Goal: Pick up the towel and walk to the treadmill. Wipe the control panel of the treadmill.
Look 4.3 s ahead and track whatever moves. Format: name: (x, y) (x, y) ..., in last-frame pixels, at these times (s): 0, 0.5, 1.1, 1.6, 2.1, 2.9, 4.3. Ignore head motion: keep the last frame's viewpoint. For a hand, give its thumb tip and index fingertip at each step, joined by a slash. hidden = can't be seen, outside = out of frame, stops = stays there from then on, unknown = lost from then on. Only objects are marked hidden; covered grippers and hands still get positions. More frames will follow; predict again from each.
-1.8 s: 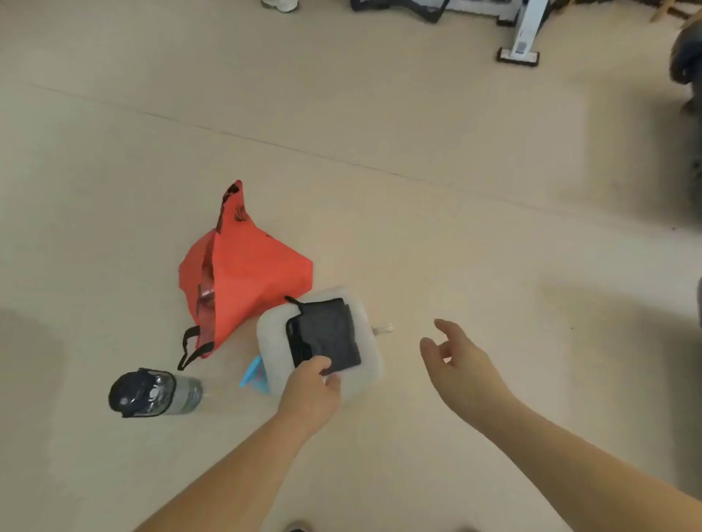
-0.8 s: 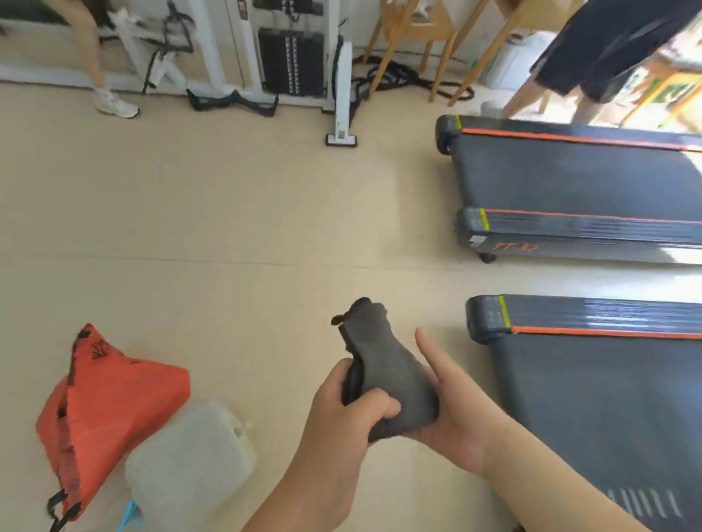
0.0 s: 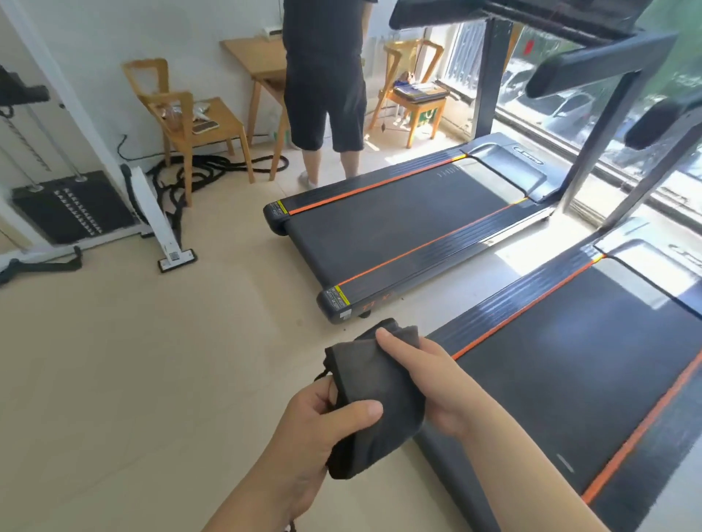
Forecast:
dark gray and yellow towel: (373, 397) (409, 211) (431, 100) (479, 4) outside outside outside
left hand: (381, 411)/(370, 400) (401, 204)/(384, 208) (432, 87)/(433, 96) outside/(477, 14) outside outside outside
right hand: (377, 331)/(368, 345) (424, 180)/(419, 197) (450, 77)/(443, 93) outside outside outside outside

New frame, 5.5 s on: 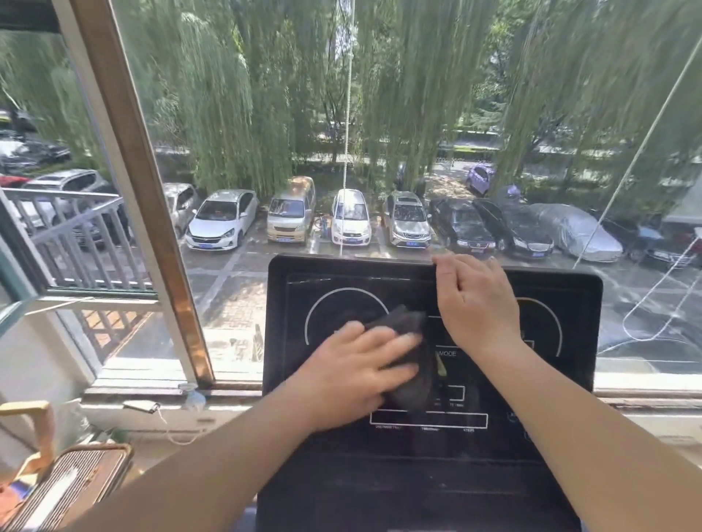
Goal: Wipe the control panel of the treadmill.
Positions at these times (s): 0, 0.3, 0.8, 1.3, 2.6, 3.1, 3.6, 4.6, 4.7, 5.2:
dark gray and yellow towel: (404, 356) (342, 296) (316, 300) (357, 293) (514, 339) (528, 331) (572, 321) (563, 439) (556, 375) (547, 419)
left hand: (378, 387)/(408, 361) (351, 346)/(357, 304) (318, 354)/(325, 309) (360, 339)/(370, 299) (488, 369)/(518, 347) (495, 352)/(533, 337) (540, 347)/(578, 324) (536, 448)/(568, 451) (521, 400)/(551, 387) (516, 443)/(546, 434)
right hand: (449, 257)/(431, 270) (429, 269)/(432, 264) (437, 278)/(437, 264) (510, 264)/(506, 268) (572, 269)/(527, 260) (593, 271)/(560, 268) (619, 246)/(570, 270) (586, 283)/(568, 270) (585, 284)/(568, 270) (599, 343)/(567, 336)

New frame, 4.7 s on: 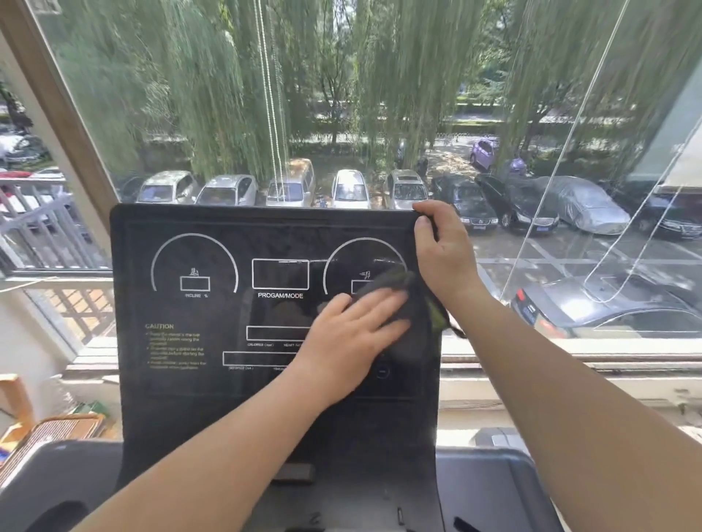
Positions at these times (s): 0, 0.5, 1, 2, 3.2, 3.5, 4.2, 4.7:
dark gray and yellow towel: (400, 313) (392, 355) (381, 429) (409, 369) (357, 426) (377, 429) (368, 422) (272, 436)
left hand: (362, 337)/(396, 324) (359, 377)/(390, 369) (352, 445)/(378, 445) (393, 394)/(413, 393) (338, 465)/(369, 452) (361, 430)/(373, 419) (358, 452)/(378, 442) (244, 472)/(277, 446)
right hand: (422, 220)/(413, 208) (442, 279)/(429, 277) (437, 334)/(425, 318) (436, 353)/(421, 347) (444, 332)/(426, 336) (445, 334)/(424, 342) (445, 336)/(432, 334) (408, 409)/(420, 388)

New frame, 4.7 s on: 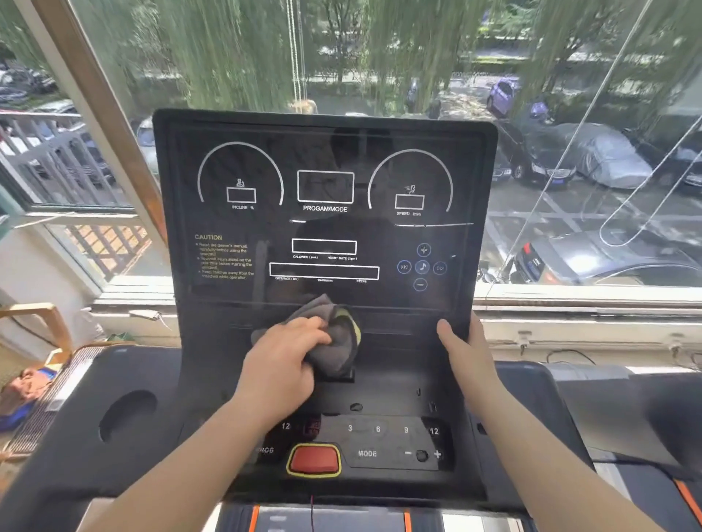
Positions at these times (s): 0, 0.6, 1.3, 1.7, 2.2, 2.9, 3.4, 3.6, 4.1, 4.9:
dark gray and yellow towel: (320, 338) (320, 326) (272, 328) (259, 326) (359, 262) (216, 355) (204, 381) (239, 415) (217, 438) (232, 417)
left hand: (298, 366)/(325, 347) (312, 344)/(332, 329) (258, 351)/(282, 333) (249, 349)/(275, 333) (345, 292)/(367, 284) (216, 390)/(225, 365) (205, 415)/(210, 393) (213, 446)/(235, 420) (197, 414)/(219, 392) (161, 417)/(165, 410)
right hand: (443, 320)/(453, 305) (425, 328)/(447, 312) (346, 341)/(340, 321) (336, 335)/(324, 320) (389, 308)/(375, 292) (290, 390)/(271, 376) (258, 419)/(238, 415) (269, 425)/(252, 421) (222, 430)/(263, 399) (244, 469)/(235, 440)

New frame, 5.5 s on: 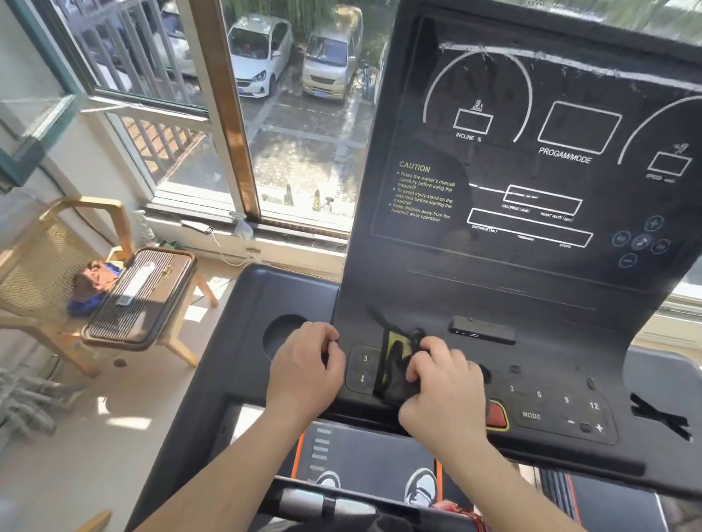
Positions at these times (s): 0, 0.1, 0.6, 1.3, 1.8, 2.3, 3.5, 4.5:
dark gray and yellow towel: (404, 367) (365, 379) (488, 387) (552, 400) (587, 378) (603, 385) (647, 428) (578, 349)
left hand: (333, 346)/(338, 342) (330, 343)/(335, 340) (392, 356)/(397, 348) (521, 395)/(533, 392) (562, 413)/(570, 406) (617, 439)/(603, 404) (629, 456)/(642, 450) (576, 381)/(594, 358)
right hand: (421, 407)/(414, 387) (391, 413)/(377, 391) (510, 416)/(508, 406) (567, 439)/(562, 420) (582, 393)/(593, 394) (599, 384)/(587, 384) (655, 354)/(625, 370) (658, 368)/(636, 364)

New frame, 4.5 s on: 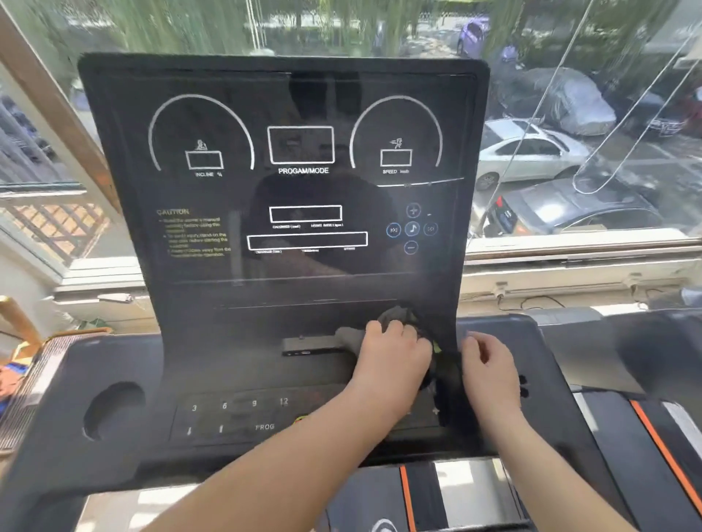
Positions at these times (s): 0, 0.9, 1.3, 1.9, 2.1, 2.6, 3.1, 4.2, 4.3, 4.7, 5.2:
dark gray and yellow towel: (395, 340) (266, 334) (413, 320) (418, 339) (459, 393) (461, 410) (372, 341) (257, 366) (251, 390) (217, 390) (242, 420)
left hand: (396, 372)/(411, 345) (249, 347)/(270, 322) (395, 328)/(406, 309) (410, 375)/(429, 340) (452, 434)/(471, 407) (451, 435)/(468, 419) (355, 366)/(383, 343) (249, 397)/(261, 364) (241, 431)/(258, 394) (204, 430)/(219, 391) (219, 447)/(243, 416)
right hand: (467, 338)/(458, 338) (383, 332)/(382, 320) (472, 339)/(463, 333) (488, 342)/(466, 350) (485, 343)/(483, 371) (479, 341)/(481, 371) (448, 313)/(438, 316) (316, 321)/(297, 344) (306, 325)/(284, 351) (269, 337)/(254, 369) (271, 373)/(263, 396)

